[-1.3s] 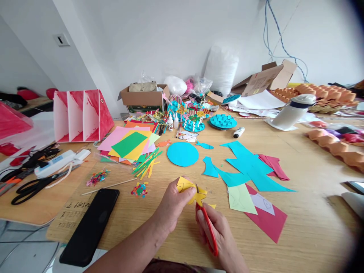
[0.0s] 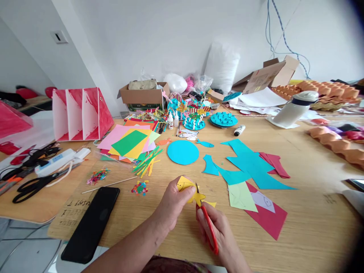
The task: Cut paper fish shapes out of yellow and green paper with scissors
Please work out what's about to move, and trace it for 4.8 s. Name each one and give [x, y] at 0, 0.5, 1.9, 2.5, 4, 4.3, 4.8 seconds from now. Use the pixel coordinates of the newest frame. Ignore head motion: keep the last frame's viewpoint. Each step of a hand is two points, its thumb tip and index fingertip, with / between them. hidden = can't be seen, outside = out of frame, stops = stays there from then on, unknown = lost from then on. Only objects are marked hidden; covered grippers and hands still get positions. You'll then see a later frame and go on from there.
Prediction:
red-handled scissors: [205, 215] [203, 214] [205, 214] [204, 214] [204, 215] [204, 215] [214, 213]

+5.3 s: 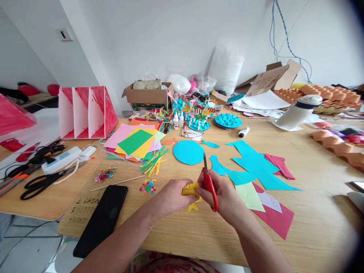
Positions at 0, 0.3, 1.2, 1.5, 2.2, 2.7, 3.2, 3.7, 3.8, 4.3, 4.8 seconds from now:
red-handled scissors: [208, 180] [214, 175] [224, 195] [221, 204] stops
yellow paper fish: [191, 190] [190, 181] [200, 169] [208, 170] [210, 174] stops
left hand: [198, 195]/[198, 197] [193, 183]/[196, 185] [207, 171]/[208, 169] [214, 171]/[214, 171] [215, 176]/[215, 176] [214, 176]/[216, 176] [218, 177]/[218, 177] [217, 177]/[217, 176] [217, 177]/[217, 176] [217, 177]/[218, 177] [215, 179]/[216, 180]
right hand: [196, 188]/[201, 186] [198, 179]/[203, 177] [218, 187]/[218, 202] [215, 196]/[216, 213] [215, 197]/[216, 214] [214, 197]/[216, 214] [216, 197]/[214, 214] [217, 198]/[214, 213] [217, 197]/[215, 213] [217, 197]/[217, 215] [216, 199]/[217, 217]

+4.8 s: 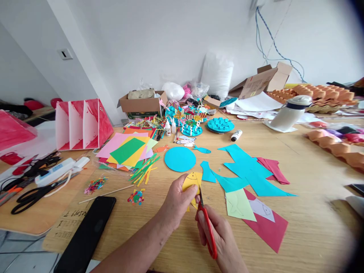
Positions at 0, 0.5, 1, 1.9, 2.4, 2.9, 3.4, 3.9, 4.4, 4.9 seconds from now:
right hand: [198, 209]/[201, 228] [198, 209]/[202, 228] [196, 211]/[202, 231] [197, 211]/[201, 230] [197, 211]/[202, 232] [197, 212]/[203, 233] stops

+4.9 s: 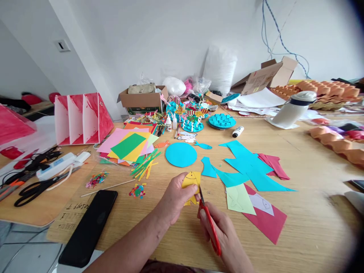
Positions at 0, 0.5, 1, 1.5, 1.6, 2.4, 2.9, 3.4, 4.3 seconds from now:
yellow paper fish: [192, 185] [191, 185] [193, 187] [193, 187] [193, 187] [193, 190] [193, 191] [192, 192] [193, 195]
left hand: [199, 188]/[200, 186] [199, 187]/[199, 186] [198, 188]/[201, 189] [199, 188]/[201, 188] [199, 188]/[201, 188] [198, 185]/[196, 188] [198, 186]/[196, 188] [196, 185]/[195, 188] [197, 187]/[195, 191]

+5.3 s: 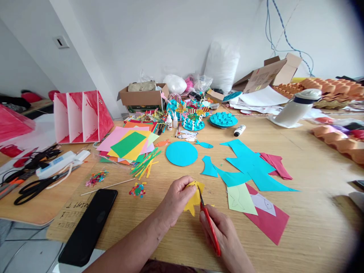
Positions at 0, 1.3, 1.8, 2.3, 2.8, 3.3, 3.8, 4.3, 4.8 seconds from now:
red-handled scissors: [206, 215] [207, 216] [209, 216] [209, 216] [209, 216] [210, 218] [211, 220] stops
yellow paper fish: [194, 196] [195, 200] [197, 202] [198, 202] [197, 202] [196, 204] [195, 205] [194, 204] [191, 205]
right hand: [198, 211]/[207, 228] [199, 212]/[206, 230] [201, 210]/[205, 229] [201, 210]/[208, 229] [201, 210]/[206, 229] [201, 211]/[208, 231] [201, 214]/[212, 233] [201, 215]/[213, 232] [200, 219]/[213, 235]

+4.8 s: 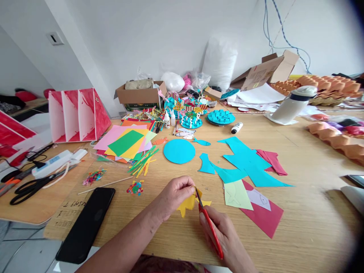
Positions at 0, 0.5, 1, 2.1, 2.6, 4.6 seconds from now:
red-handled scissors: [206, 217] [206, 218] [207, 220] [210, 227] [208, 219] hidden
yellow paper fish: [188, 202] [188, 203] [185, 204] [181, 209] [187, 200] [164, 158]
left hand: [198, 189]/[195, 194] [199, 192]/[197, 196] [198, 193]/[197, 198] [197, 201]/[192, 204] [196, 189]/[191, 192] [165, 154]/[165, 154]
right hand: [197, 214]/[209, 230] [197, 215]/[206, 231] [197, 216]/[210, 232] [202, 223]/[215, 240] [198, 216]/[208, 232] unknown

